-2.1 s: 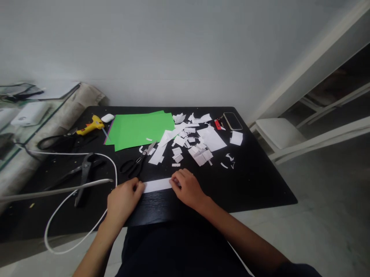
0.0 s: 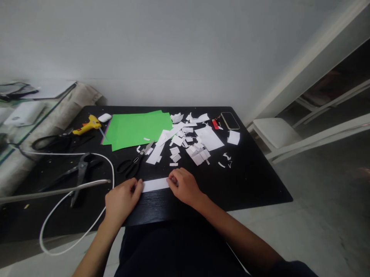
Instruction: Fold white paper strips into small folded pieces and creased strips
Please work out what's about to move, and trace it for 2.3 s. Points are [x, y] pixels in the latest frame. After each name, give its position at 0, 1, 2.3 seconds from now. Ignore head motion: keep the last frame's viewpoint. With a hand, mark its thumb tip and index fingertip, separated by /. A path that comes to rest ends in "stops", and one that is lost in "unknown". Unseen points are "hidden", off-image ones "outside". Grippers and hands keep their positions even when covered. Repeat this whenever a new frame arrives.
long folded white paper strip: [156, 185] [156, 185] [167, 182]
left hand: [140, 181]/[135, 193] [141, 181]/[135, 193] [157, 192]/[164, 179]
right hand: [170, 178]/[171, 182] [170, 178]/[171, 182] [182, 187]/[175, 179]

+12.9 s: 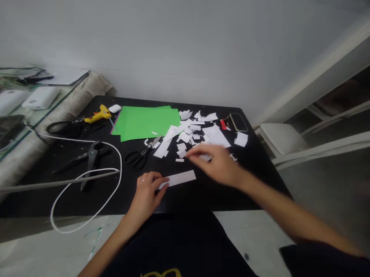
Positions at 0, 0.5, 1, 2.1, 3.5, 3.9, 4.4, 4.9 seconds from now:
long folded white paper strip: [171, 180] [170, 180] [170, 179] [169, 180] [175, 187] stops
left hand: [166, 183]/[170, 180] [165, 186]/[171, 180] [165, 187]/[172, 178] [149, 183]/[150, 176] stops
right hand: [185, 165]/[180, 164] [175, 193]/[170, 178] [173, 192]/[171, 176] [191, 183]/[187, 177] [164, 185]/[159, 179] stops

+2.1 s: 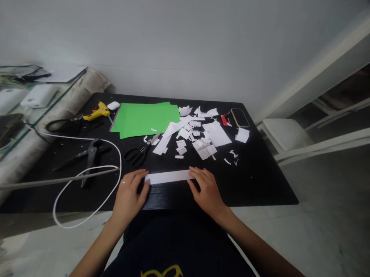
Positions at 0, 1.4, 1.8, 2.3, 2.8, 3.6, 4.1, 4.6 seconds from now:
long folded white paper strip: [169, 177] [175, 183] stops
right hand: [191, 180]/[186, 173] [164, 182]/[158, 176] [164, 181]/[159, 176] [163, 181]/[159, 176] [163, 182]/[159, 175] [159, 184]/[160, 175] [157, 188]/[160, 179] [157, 187]/[159, 183]

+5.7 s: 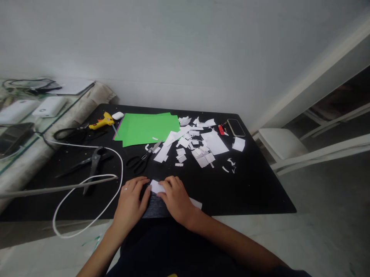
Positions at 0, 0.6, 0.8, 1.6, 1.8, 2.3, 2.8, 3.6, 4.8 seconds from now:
long folded white paper strip: [176, 195] [180, 190] [178, 183] [164, 184] [166, 182] [168, 183] [169, 184] [169, 186] [162, 182]
left hand: [150, 187]/[150, 182] [153, 178]/[154, 176] [167, 166]/[169, 163] [173, 159]/[173, 157] [174, 160]/[173, 158] [174, 161]/[175, 155] [174, 161]/[176, 155] [174, 161]/[175, 159] [178, 161]/[174, 163]
right hand: [158, 194]/[158, 185] [171, 171]/[169, 171] [175, 159]/[173, 163] [174, 165]/[174, 168] [176, 163]/[174, 168] [178, 160]/[177, 168] [177, 161]/[177, 168] [176, 162]/[176, 169] [177, 164]/[179, 165]

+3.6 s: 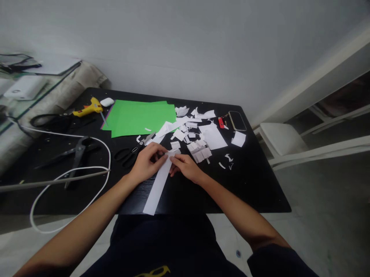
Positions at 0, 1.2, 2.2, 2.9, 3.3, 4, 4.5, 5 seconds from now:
long folded white paper strip: [159, 182] [152, 178] [151, 178] [156, 172] [162, 169] [162, 169] [163, 165] [171, 158]
left hand: [166, 155]/[167, 153] [170, 156]/[166, 158] [172, 158]/[162, 153] [172, 159]/[170, 158] [173, 166]/[170, 168] stops
right hand: [168, 157]/[168, 164] [168, 159]/[172, 160] [174, 150]/[172, 159] [176, 150]/[176, 155] [181, 146]/[181, 152] [181, 147]/[182, 153] [184, 145]/[184, 151] [192, 140]/[191, 146]

